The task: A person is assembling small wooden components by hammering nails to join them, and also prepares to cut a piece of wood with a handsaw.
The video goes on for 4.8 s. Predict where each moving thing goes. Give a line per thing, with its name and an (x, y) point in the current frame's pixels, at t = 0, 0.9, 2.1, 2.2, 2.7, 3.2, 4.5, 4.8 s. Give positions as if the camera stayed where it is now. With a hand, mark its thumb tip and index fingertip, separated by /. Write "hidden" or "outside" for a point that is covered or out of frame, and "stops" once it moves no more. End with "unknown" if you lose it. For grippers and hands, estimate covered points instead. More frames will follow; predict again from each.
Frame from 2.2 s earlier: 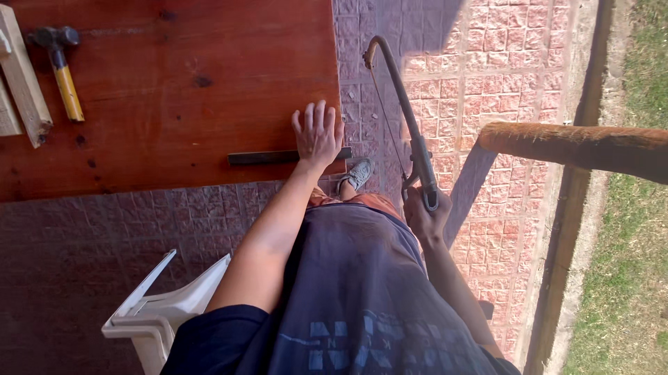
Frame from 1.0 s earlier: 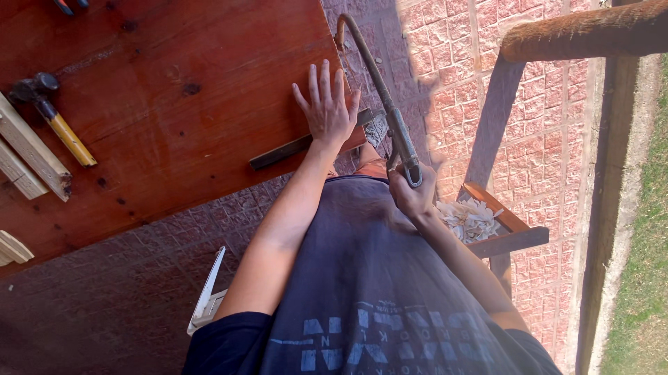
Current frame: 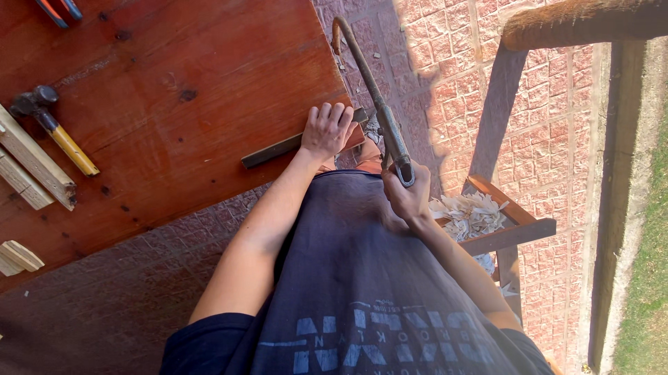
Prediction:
metal-framed hacksaw: (380, 105) (379, 103) (385, 119) (380, 117) (380, 114) (379, 102) (373, 91) (374, 89)
right hand: (384, 174)/(388, 187) (379, 172)/(385, 186) (392, 190)/(398, 209) (390, 182)/(395, 202) (388, 180)/(394, 200) (380, 170)/(387, 189) (376, 155)/(380, 172) (377, 153)/(384, 172)

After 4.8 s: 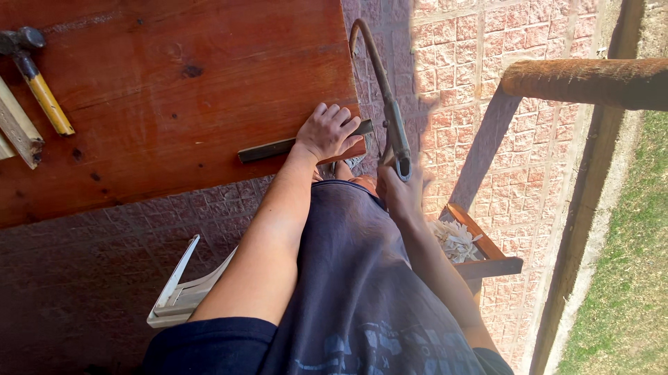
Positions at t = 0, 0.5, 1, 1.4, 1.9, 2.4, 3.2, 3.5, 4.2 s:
metal-framed hacksaw: (389, 101) (379, 81) (382, 81) (395, 115) (406, 131) (402, 124) (404, 132) (385, 76) (392, 96)
right hand: (379, 166)/(382, 187) (373, 148)/(374, 166) (373, 149)/(374, 165) (380, 181)/(381, 197) (393, 202)/(395, 222) (390, 197)/(393, 216) (393, 200)/(394, 218) (376, 142)/(380, 158) (382, 172)/(383, 188)

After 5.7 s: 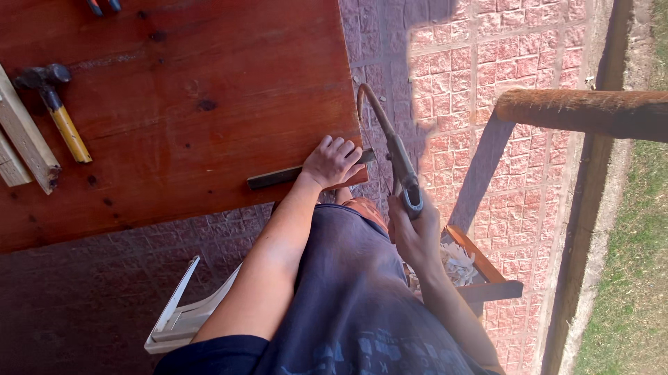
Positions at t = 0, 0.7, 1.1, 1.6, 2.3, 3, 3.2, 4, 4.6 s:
metal-framed hacksaw: (395, 143) (389, 129) (395, 140) (382, 130) (404, 145) (402, 159) (388, 131) (385, 137) (386, 131)
right hand: (390, 193)/(392, 209) (389, 177)/(387, 195) (392, 195)/(392, 215) (380, 166)/(383, 178) (399, 197)/(398, 216) (392, 219)/(393, 234) (384, 191)/(384, 204) stops

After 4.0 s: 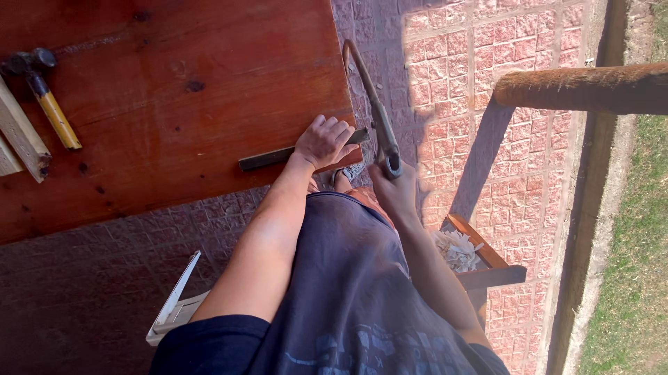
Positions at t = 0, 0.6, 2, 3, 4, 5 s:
metal-framed hacksaw: (377, 106) (378, 98) (394, 141) (396, 139) (396, 131) (396, 129)
right hand: (376, 166)/(378, 178) (377, 162)/(377, 174) (390, 205)/(385, 218) (389, 204)/(388, 227) (383, 195)/(386, 224) (382, 196)/(383, 220)

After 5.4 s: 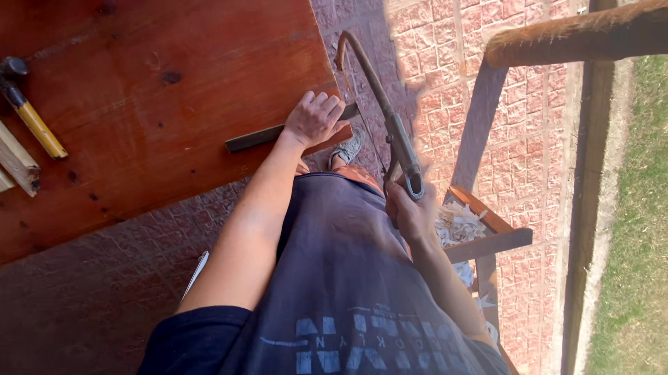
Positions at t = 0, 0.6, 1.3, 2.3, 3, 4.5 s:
metal-framed hacksaw: (390, 116) (390, 117) (377, 114) (380, 107) (381, 107) (365, 101)
dark narrow wooden strip: (289, 130) (292, 121) (275, 114) (279, 124) stops
left hand: (349, 128)/(344, 112) (351, 110)/(344, 92) (334, 102)/(328, 93) stops
right hand: (387, 189)/(390, 213) (384, 195)/(389, 217) (377, 189)/(383, 209) (379, 188)/(384, 205) (376, 185)/(381, 198) (366, 168)/(366, 180)

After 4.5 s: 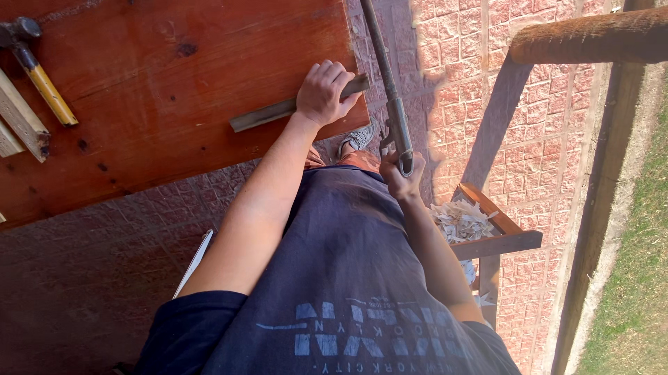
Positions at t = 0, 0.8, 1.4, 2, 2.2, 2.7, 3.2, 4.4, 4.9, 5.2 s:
metal-framed hacksaw: (391, 90) (432, 85) (412, 80) (403, 75) (401, 75) (393, 36) (395, 37) (393, 30) (398, 48) (403, 44)
dark narrow wooden strip: (297, 105) (301, 101) (302, 100) (307, 97) (307, 98) (306, 97) (309, 99) (306, 101) (309, 96) (308, 96)
left hand: (361, 92)/(353, 79) (362, 78)/(361, 65) (357, 70)/(355, 71) (366, 62)/(352, 72) (365, 62)/(353, 70) (357, 62)/(348, 74) (354, 64)/(348, 76) (351, 64)/(347, 75) (355, 61)/(351, 72) (353, 59)/(348, 71)
right hand: (386, 160)/(386, 172) (413, 171)/(416, 180) (403, 167)/(400, 177) (396, 161)/(401, 175) (395, 161)/(398, 173) (385, 115)/(387, 131) (384, 118)/(384, 135) (383, 96)/(383, 116) (390, 123)/(391, 140) (394, 120)/(396, 140)

